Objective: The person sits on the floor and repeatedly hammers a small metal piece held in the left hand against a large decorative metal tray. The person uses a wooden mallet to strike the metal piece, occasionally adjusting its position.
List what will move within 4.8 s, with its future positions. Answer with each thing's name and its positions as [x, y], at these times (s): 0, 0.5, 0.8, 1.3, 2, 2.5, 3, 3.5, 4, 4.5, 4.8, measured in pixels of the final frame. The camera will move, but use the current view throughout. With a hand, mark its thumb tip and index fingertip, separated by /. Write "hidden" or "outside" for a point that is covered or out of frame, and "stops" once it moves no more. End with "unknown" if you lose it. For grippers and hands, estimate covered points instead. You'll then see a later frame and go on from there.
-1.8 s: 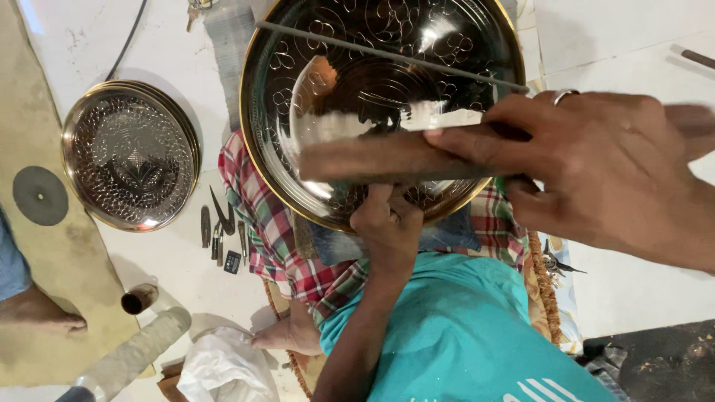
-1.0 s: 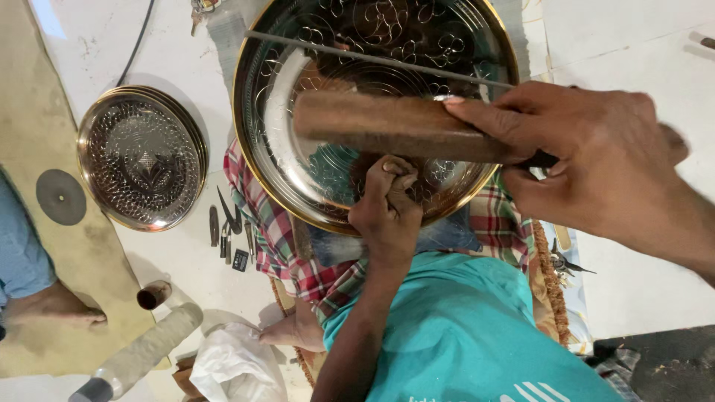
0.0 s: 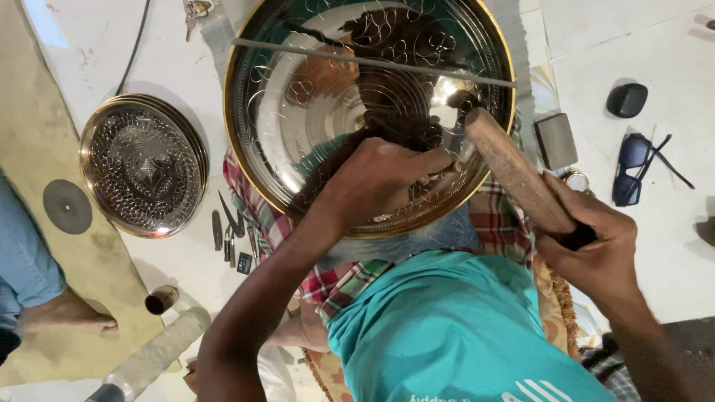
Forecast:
wooden mallet: [525, 181] [525, 182] [513, 153] [475, 129] [468, 116] [516, 163] [514, 215] [514, 170] [617, 83] [566, 201] [554, 189]
small metal chisel: [445, 170] [430, 165] [406, 178] [407, 181] [403, 177] [429, 160] [444, 184] [385, 186] [331, 187] [398, 129] [478, 112]
left hand: [412, 172]/[450, 156] [410, 175]/[437, 150] [397, 184]/[405, 154] [400, 191]/[398, 161] [390, 183]/[392, 162] [401, 174]/[432, 144] [425, 185]/[460, 168] [401, 175]/[425, 146] [336, 185]/[323, 173] [412, 133]/[414, 97] [456, 124]/[497, 93]
right hand: [541, 237]/[551, 180] [561, 220]/[573, 158] [570, 190]/[525, 119] [549, 172]/[485, 105] [552, 169]/[497, 102] [535, 222]/[540, 159] [529, 241]/[555, 213] [553, 202]/[545, 148] [547, 163]/[560, 149] [522, 255]/[534, 236] [501, 244]/[513, 236]

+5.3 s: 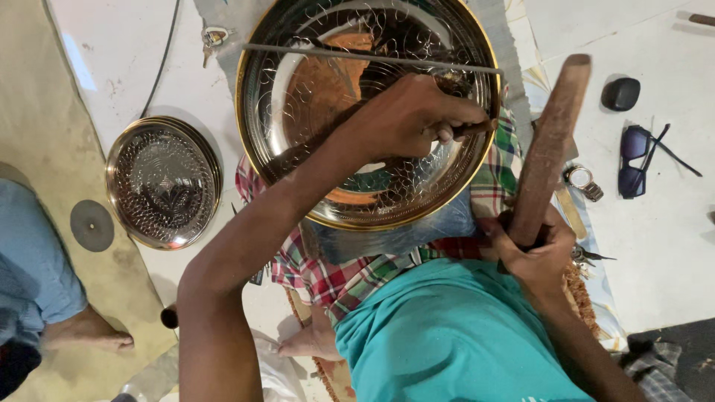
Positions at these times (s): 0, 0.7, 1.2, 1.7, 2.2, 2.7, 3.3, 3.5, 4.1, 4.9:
wooden mallet: [545, 162] [564, 182] [517, 197] [530, 160] [546, 99] [442, 106] [523, 178] [579, 150] [519, 184] [510, 160]
small metal chisel: [471, 130] [476, 169] [474, 169] [469, 147] [445, 125] [408, 145] [454, 136] [456, 138] [455, 156] [444, 148]
left hand: [442, 131]/[482, 122] [458, 150]/[489, 157] [451, 152]/[476, 159] [436, 139]/[481, 135] [413, 147]/[448, 113] [396, 138]/[402, 118] [414, 144]/[465, 120] [418, 147]/[472, 128] [422, 148]/[465, 149] [406, 151]/[456, 137]
right hand: [491, 227]/[506, 213] [484, 204]/[511, 199] [484, 217]/[504, 201] [509, 223]/[523, 210] [548, 172]/[565, 148] [550, 155]/[547, 120] [496, 239]/[510, 222] [516, 219]/[532, 211] [484, 234]/[500, 214] [515, 221]/[527, 202]

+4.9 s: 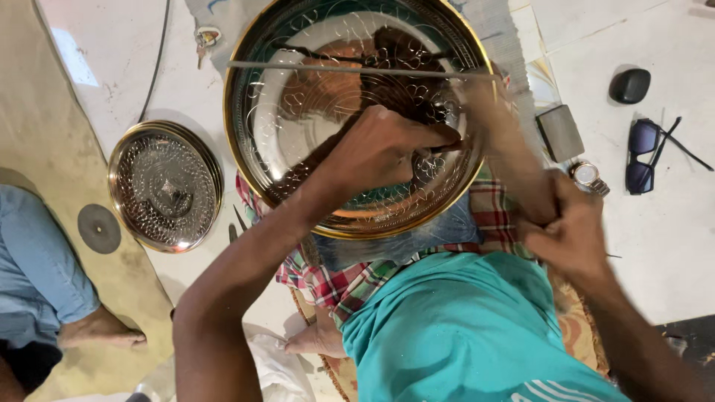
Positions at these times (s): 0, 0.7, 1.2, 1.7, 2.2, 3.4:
wooden mallet: [514, 156] [450, 64] [470, 93] [494, 127] [520, 135] [498, 148]
small metal chisel: [445, 147] [408, 141] [421, 135] [442, 140] [440, 154] [445, 150]
left hand: [406, 151]/[457, 137] [394, 159]/[404, 127] [402, 148]/[420, 122] [405, 146]/[443, 125] [407, 162]/[451, 147] [408, 154]/[452, 143]
right hand: [519, 218]/[531, 199] [536, 158]/[542, 115] [501, 182]/[504, 155] [530, 198]/[540, 172] [512, 215]/[522, 183] [514, 209]/[522, 183]

